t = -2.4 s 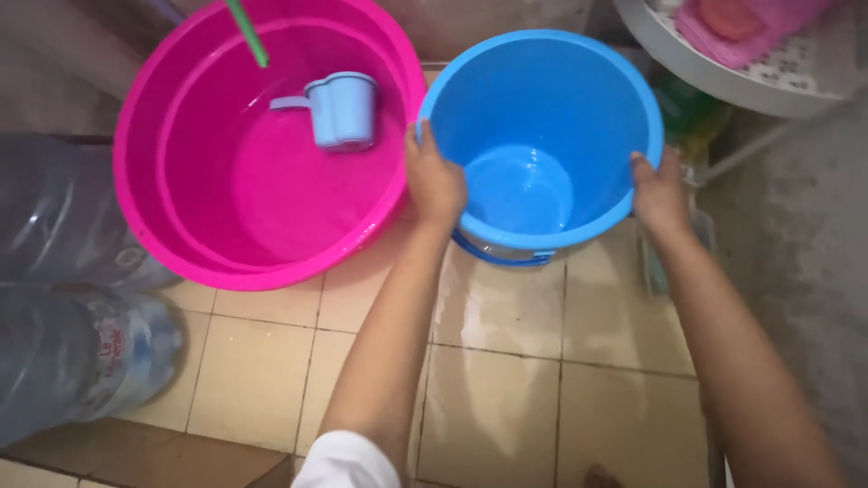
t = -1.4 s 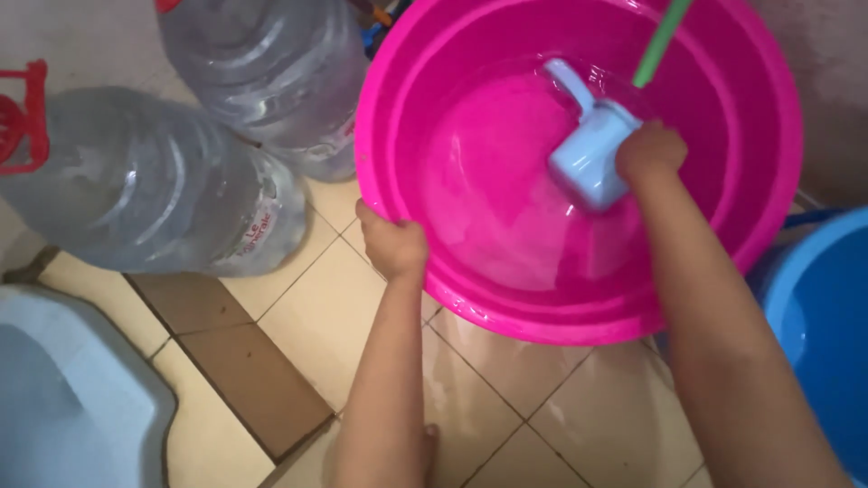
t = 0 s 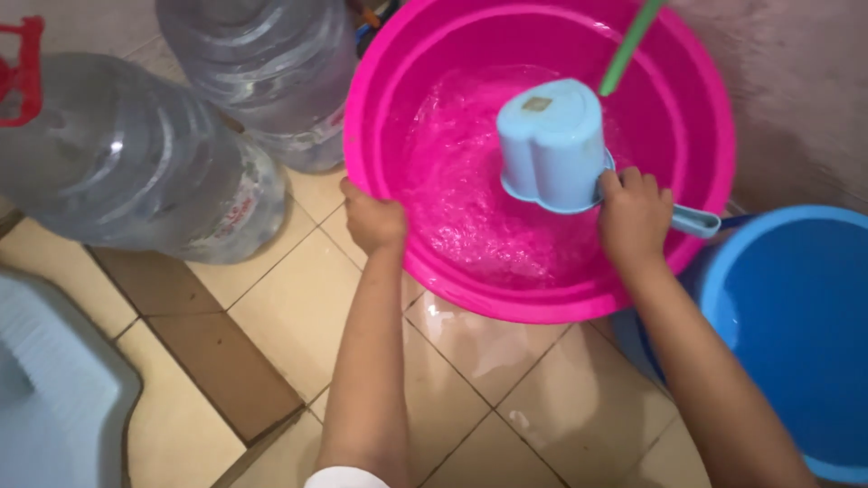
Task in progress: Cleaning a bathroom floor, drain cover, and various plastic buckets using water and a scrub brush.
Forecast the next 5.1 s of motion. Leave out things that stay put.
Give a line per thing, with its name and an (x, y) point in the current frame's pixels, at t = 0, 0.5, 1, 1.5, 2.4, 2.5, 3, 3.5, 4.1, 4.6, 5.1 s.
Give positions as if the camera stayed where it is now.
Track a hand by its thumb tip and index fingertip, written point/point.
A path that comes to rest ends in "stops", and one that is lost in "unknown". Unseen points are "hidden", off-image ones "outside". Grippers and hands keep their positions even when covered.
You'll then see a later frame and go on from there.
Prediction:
large pink plastic basin: (537, 146) (526, 146) (525, 143) (513, 121) (535, 136) (531, 148) (532, 147) (545, 156) (526, 149) (519, 96) (483, 163)
light blue water dipper: (559, 149) (823, 297) (712, 328) stops
left hand: (384, 199)/(344, 179) (379, 196)/(338, 182) (376, 191)/(336, 179) (360, 167)/(326, 140) (417, 143)/(405, 99) (433, 162)/(442, 118) (494, 160)/(482, 124) (493, 146)/(477, 115) (445, 237)/(430, 217) (367, 217)/(312, 193) (321, 288)/(275, 278)
right hand: (614, 192)/(612, 187) (808, 345)/(847, 354) (727, 268)/(766, 256) (463, 235)/(478, 213) (482, 187)/(486, 157) (489, 195)/(505, 163) (536, 133)/(570, 121) (475, 115)/(475, 92) (536, 254)/(557, 240) (548, 274)/(623, 246) (516, 366)/(554, 386)

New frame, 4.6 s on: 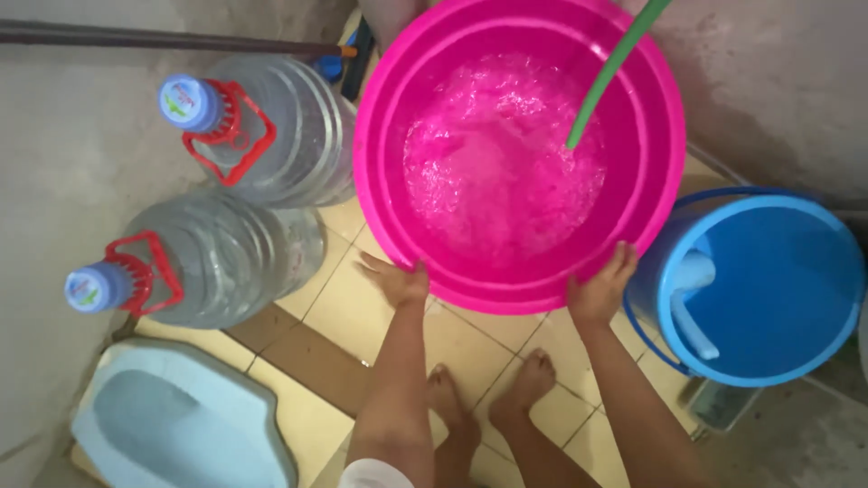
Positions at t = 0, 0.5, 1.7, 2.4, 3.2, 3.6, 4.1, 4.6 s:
large pink plastic basin: (518, 152) (501, 200) (458, 331) (497, 336) (490, 340) (451, 357) (426, 324) (437, 237)
left hand: (418, 252)/(371, 244) (404, 319)/(369, 318) (316, 400)/(277, 401) (379, 296)/(308, 269) (371, 258)/(357, 252) (344, 288)/(344, 264) (370, 298)/(375, 282) (337, 332)/(349, 280)
right hand: (568, 272)/(622, 241) (558, 335)/(589, 341) (576, 455)/(589, 442) outside/(500, 480) (571, 417)/(589, 400) (508, 240)/(481, 148) (543, 308)/(522, 274) (546, 376)/(531, 334)

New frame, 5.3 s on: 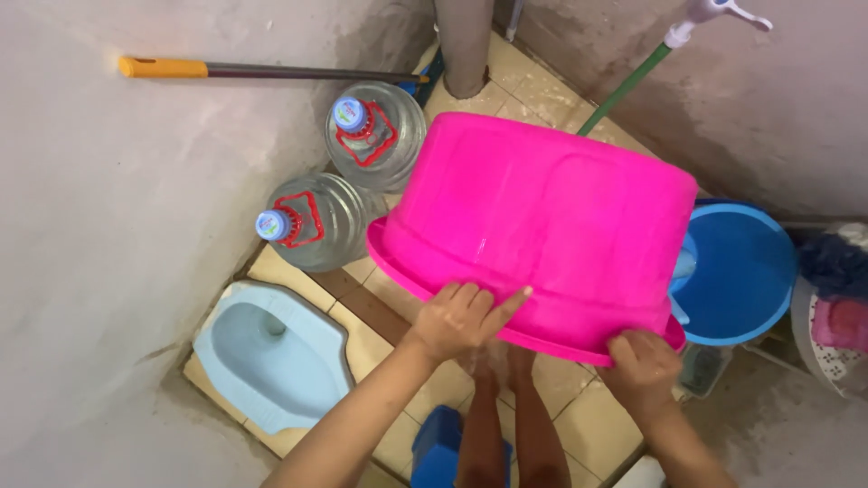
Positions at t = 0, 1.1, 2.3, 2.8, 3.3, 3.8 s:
large pink plastic basin: (536, 233) (545, 267) (539, 177) (550, 186) stops
left hand: (491, 308)/(529, 285) (467, 227)/(452, 177) (461, 230)/(454, 232) (506, 243)/(476, 230) (798, 350)/(783, 358) outside
right hand: (595, 343)/(617, 348) (645, 323)/(652, 300) (548, 283)/(546, 278) (645, 286)/(642, 277) outside outside

